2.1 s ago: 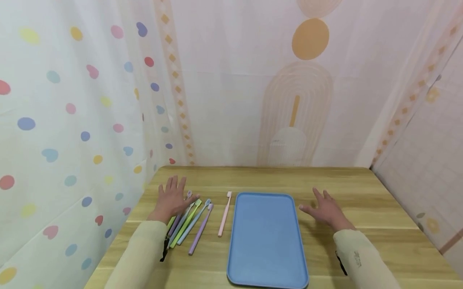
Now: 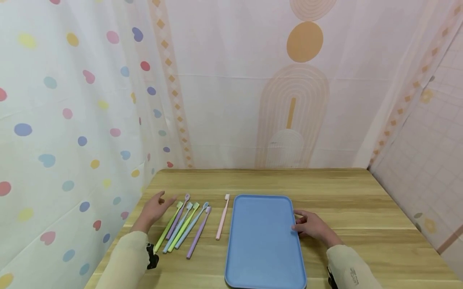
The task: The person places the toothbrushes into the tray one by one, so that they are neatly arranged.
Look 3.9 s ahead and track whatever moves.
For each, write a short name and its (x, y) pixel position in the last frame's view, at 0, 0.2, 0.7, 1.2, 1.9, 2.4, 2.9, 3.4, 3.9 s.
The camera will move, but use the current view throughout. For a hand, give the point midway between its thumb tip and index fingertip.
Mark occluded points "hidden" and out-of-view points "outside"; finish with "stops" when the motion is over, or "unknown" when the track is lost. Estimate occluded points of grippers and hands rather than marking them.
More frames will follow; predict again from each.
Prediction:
lime green toothbrush: (168, 227) (168, 227) (168, 227) (168, 227) (168, 227) (170, 226) (170, 224) (169, 223) (168, 211)
left hand: (160, 194) (159, 198) (158, 210) (159, 217) (159, 220) (161, 221) (161, 222) (161, 223) (159, 213)

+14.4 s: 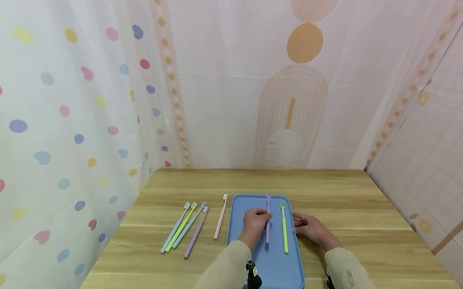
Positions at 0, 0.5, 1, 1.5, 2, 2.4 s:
purple toothbrush: (268, 218) (275, 222) (276, 223) stops
left hand: (259, 212) (266, 218) (267, 219) (266, 220) (265, 216) (256, 206)

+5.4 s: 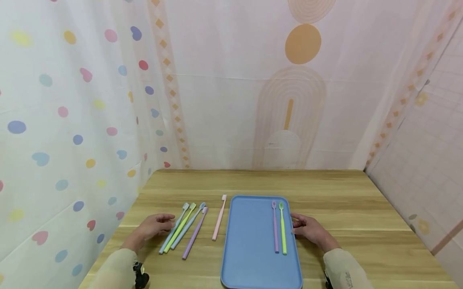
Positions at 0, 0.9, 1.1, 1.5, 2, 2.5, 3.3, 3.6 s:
light blue toothbrush: (173, 229) (174, 228) (174, 227) (174, 226) (174, 225) (175, 213) (198, 198) (206, 194)
left hand: (165, 220) (166, 223) (166, 222) (167, 222) (167, 223) (166, 210) (189, 194) (198, 191)

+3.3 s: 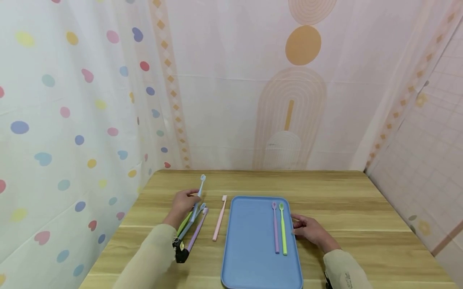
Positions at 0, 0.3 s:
light blue toothbrush: (198, 198) (207, 195)
left hand: (190, 194) (199, 192)

